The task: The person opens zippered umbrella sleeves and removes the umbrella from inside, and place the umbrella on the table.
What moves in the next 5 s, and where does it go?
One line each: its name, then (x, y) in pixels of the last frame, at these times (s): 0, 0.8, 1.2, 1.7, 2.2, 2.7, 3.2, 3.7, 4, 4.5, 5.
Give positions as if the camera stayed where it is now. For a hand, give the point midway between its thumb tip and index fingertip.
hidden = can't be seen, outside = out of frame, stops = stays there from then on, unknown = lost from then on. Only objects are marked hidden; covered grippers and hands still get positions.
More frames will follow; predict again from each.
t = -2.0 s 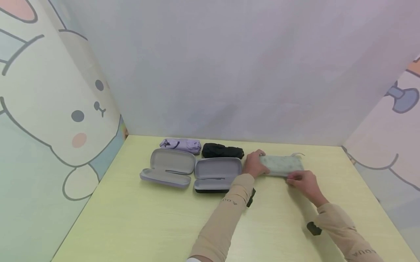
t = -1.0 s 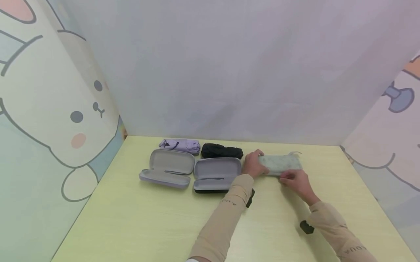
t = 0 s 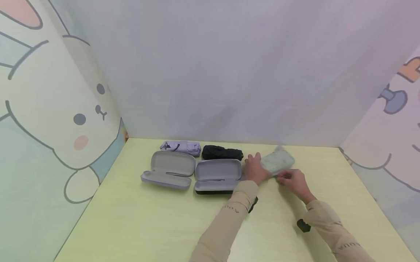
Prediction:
pale green zippered umbrella case: (276, 163) (273, 165) (272, 165) (273, 165) (272, 165) (271, 164) (269, 164) (267, 163) stops
left hand: (267, 168) (273, 174) (273, 174) (272, 174) (273, 174) stops
right hand: (281, 180) (281, 179) (282, 180) (281, 181) (281, 182) (281, 184) (282, 185) (283, 186) (284, 186) (284, 187) (281, 190)

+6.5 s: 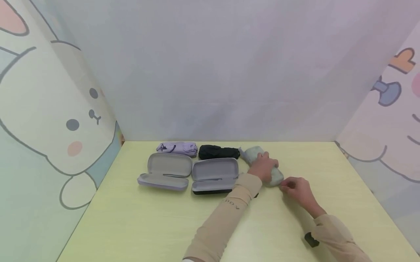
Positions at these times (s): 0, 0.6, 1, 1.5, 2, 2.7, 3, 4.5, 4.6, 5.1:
pale green zippered umbrella case: (263, 165) (263, 166) (263, 167) (264, 168) (264, 168) (268, 170) (268, 170) (273, 172) stops
left hand: (275, 174) (277, 175) (278, 175) (278, 175) (275, 173) (260, 163) (260, 165) (265, 173) stops
right hand: (284, 189) (283, 191) (284, 191) (285, 191) (285, 191) (291, 190) (295, 188) (290, 187) (289, 187) (283, 187)

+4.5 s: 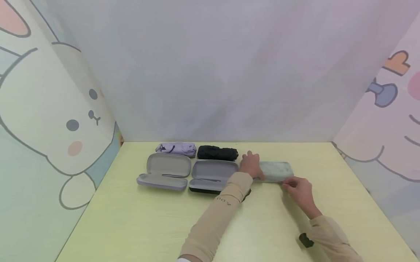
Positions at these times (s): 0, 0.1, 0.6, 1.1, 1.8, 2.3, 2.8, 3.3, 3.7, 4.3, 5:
pale green zippered umbrella case: (270, 172) (270, 172) (272, 172) (272, 172) (273, 172) (275, 174) (275, 183) (275, 187) stops
left hand: (263, 172) (264, 173) (265, 174) (261, 176) (261, 175) (264, 170) (276, 190) (268, 208) stops
right hand: (287, 187) (286, 187) (280, 187) (275, 187) (270, 187) (293, 175) (302, 167) (285, 174) (282, 174) (285, 173) (291, 168)

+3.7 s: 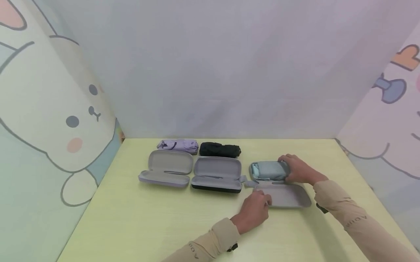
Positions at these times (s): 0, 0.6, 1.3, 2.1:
light blue folded umbrella: (270, 170) (272, 170) (278, 164) hidden
right hand: (285, 172) (288, 170) (295, 166) unknown

